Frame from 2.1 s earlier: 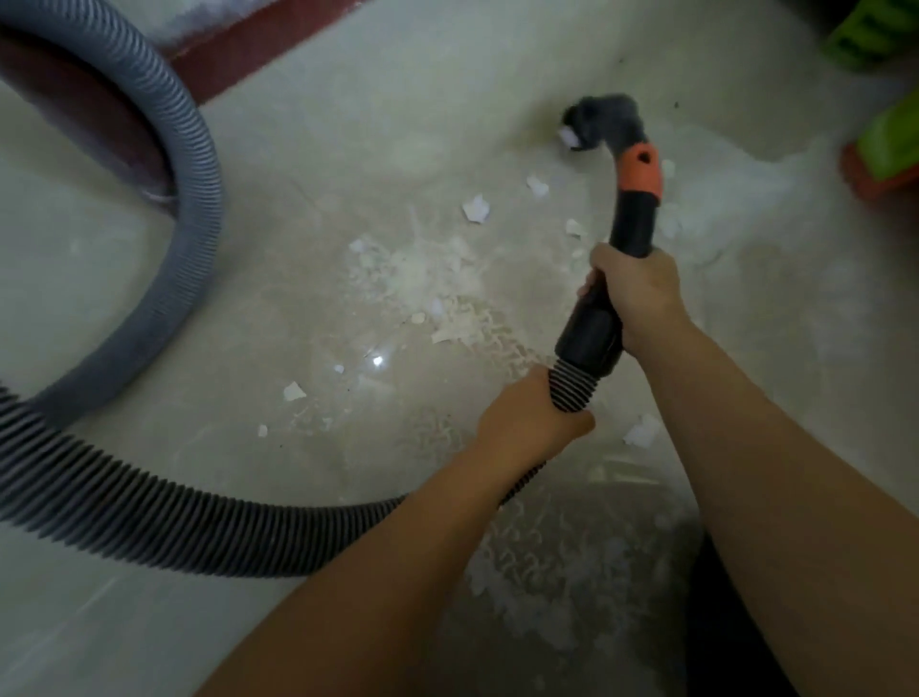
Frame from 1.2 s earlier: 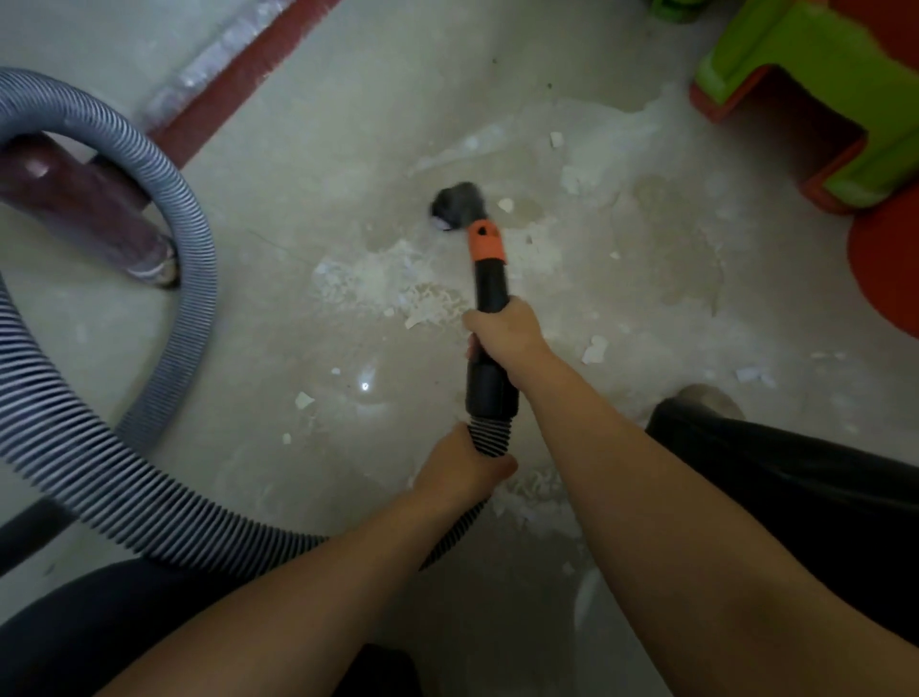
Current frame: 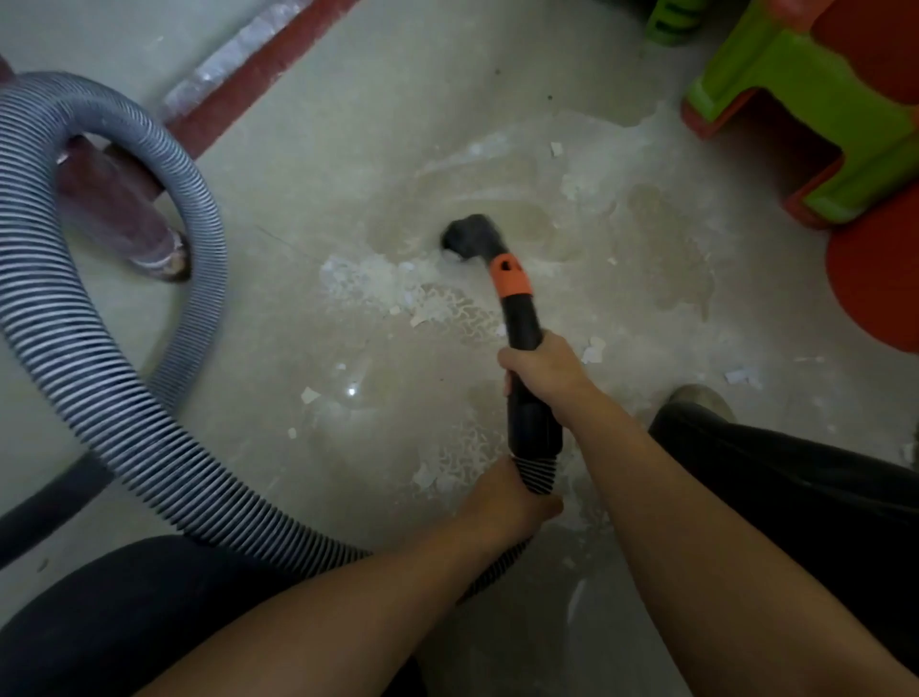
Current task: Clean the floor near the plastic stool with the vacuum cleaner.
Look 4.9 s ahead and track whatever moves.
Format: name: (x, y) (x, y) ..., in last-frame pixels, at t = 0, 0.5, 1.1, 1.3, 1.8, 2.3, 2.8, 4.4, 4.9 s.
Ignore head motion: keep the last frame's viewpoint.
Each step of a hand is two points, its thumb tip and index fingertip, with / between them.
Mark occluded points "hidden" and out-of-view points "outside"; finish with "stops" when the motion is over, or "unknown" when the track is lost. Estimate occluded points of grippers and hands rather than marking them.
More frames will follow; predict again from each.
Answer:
vacuum hose with black and orange nozzle handle: (521, 322) (676, 296) (728, 291) (610, 264) (695, 259) (760, 280) (696, 233) (710, 140) (724, 69)
left hand: (556, 496)/(539, 490) (623, 427)/(609, 418) (650, 406)/(643, 403) (625, 410)/(609, 404) (639, 395)/(629, 388) (663, 387)/(648, 378) (659, 369)/(650, 359) (718, 264)/(710, 261) (709, 184)/(701, 185)
right hand: (502, 362)/(511, 355) (632, 314)/(643, 317) (680, 302)/(691, 305) (586, 294)/(597, 288) (651, 278)/(660, 278) (713, 286)/(720, 291) (663, 257)/(671, 257) (678, 170)/(687, 167) (692, 99)/(701, 98)

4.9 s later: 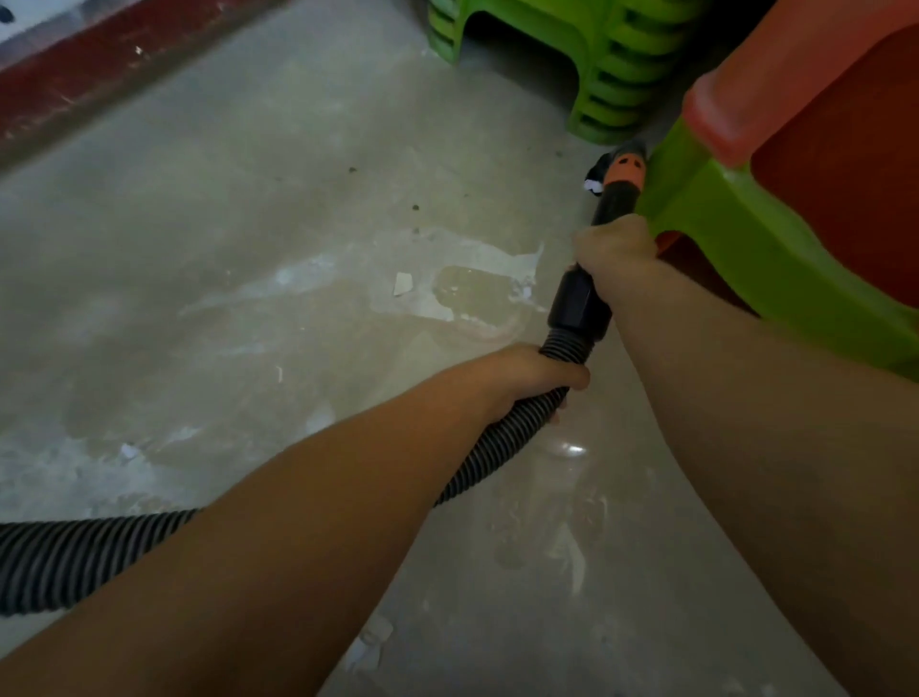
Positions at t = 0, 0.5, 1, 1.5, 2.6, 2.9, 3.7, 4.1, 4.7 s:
vacuum hose with black and orange nozzle handle: (615, 208) (619, 169) (588, 224) (555, 360) (465, 371) (462, 366) (324, 423) (415, 469) (258, 512)
left hand: (581, 383)/(568, 384) (580, 327)/(565, 328) (590, 411)/(571, 409) (512, 597)/(488, 582) (415, 586)/(392, 571) (412, 590)/(391, 566) (317, 685)/(292, 664) outside/(323, 676) outside
right hand: (580, 239)/(604, 234) (579, 201)/(591, 192) (562, 267)/(568, 263) (520, 381)/(537, 383) (431, 393)/(443, 391) (429, 388)/(440, 391) (316, 449)/(321, 453) (390, 482)/(398, 490) (248, 545)/(256, 546)

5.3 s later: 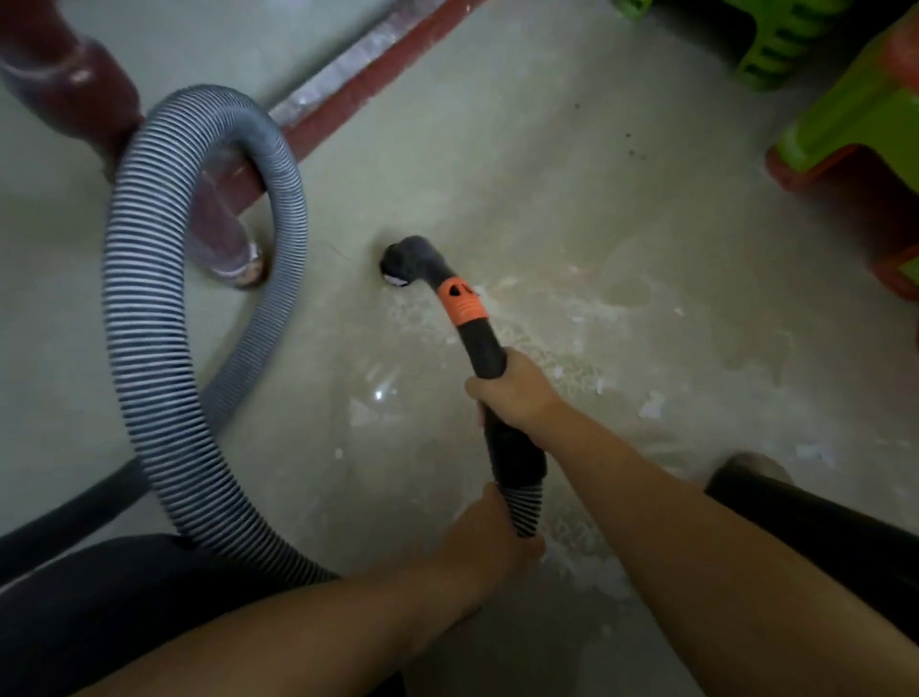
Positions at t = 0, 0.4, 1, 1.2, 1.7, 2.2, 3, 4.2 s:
vacuum hose with black and orange nozzle handle: (484, 349) (612, 380) (783, 490) (660, 438) (876, 598) outside outside outside
left hand: (543, 535)/(521, 496) (588, 572)/(572, 550) (683, 637)/(662, 622) (665, 638)/(639, 618) outside outside/(772, 694) outside/(826, 680) (877, 552)/(856, 535)
right hand: (473, 391)/(480, 380) (576, 410)/(590, 406) (722, 491)/(733, 501) (629, 473)/(640, 465) (804, 585)/(810, 585) (880, 612)/(894, 626) outside (911, 423)/outside

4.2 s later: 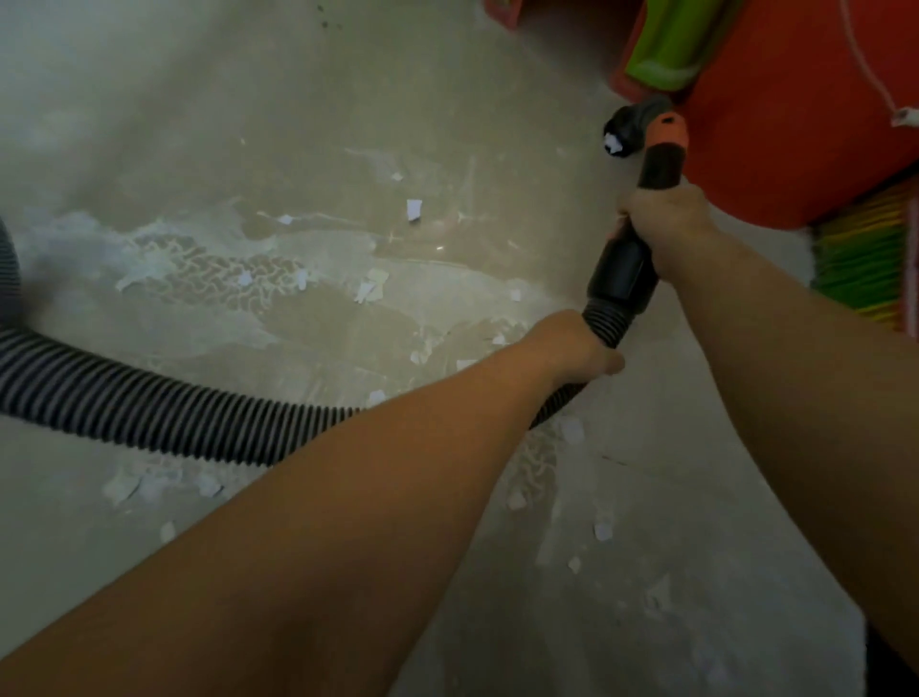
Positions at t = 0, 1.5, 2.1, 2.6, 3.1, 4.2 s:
vacuum hose with black and orange nozzle handle: (659, 172) (114, 351) outside (1, 381) (37, 430) outside
left hand: (616, 365)/(593, 354) (148, 616)/(132, 565) (65, 586)/(40, 551) (123, 613)/(109, 583) (192, 664)/(174, 625) outside/(143, 679)
right hand: (618, 205)/(643, 198) (112, 399)/(133, 390) outside/(13, 388) (2, 437)/(29, 415) (35, 497)/(67, 456) outside

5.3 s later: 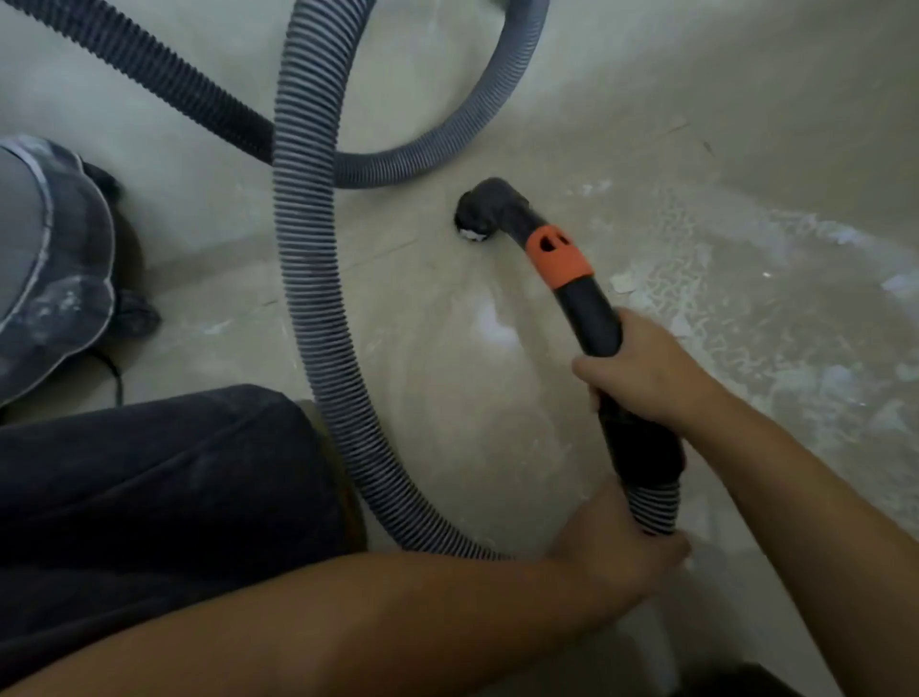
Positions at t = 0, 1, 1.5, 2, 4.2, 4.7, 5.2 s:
vacuum hose with black and orange nozzle handle: (592, 319) (334, 324) (309, 221) (423, 177) (812, 477) outside outside
right hand: (569, 366)/(576, 338) (349, 362)/(350, 345) (323, 257)/(331, 248) (420, 213)/(425, 200) (745, 481)/(780, 474) outside outside

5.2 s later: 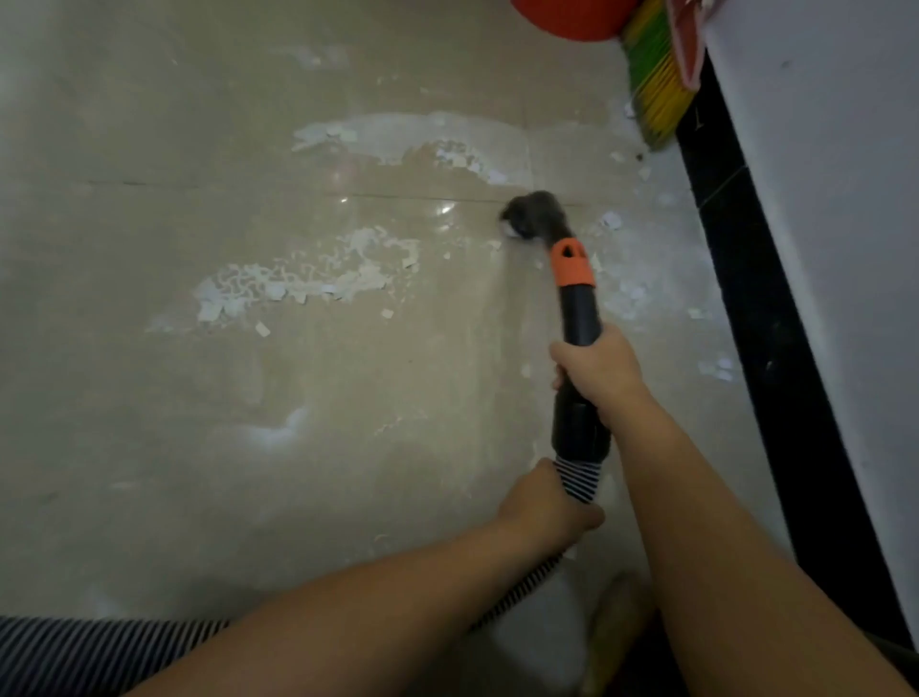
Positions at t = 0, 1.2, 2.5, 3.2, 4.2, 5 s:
vacuum hose with black and orange nozzle handle: (580, 316) (716, 346) (583, 242) (637, 268) (623, 169) (598, 219)
left hand: (602, 512)/(578, 497) (642, 512)/(631, 497) (589, 414)/(570, 400) (577, 434)/(563, 416) (599, 321)/(581, 316) (546, 366)/(530, 362)
right hand: (551, 350)/(565, 341) (669, 366)/(684, 364) (556, 275)/(566, 273) (596, 293)/(607, 293) (586, 192)/(594, 197) (563, 238)/(573, 240)

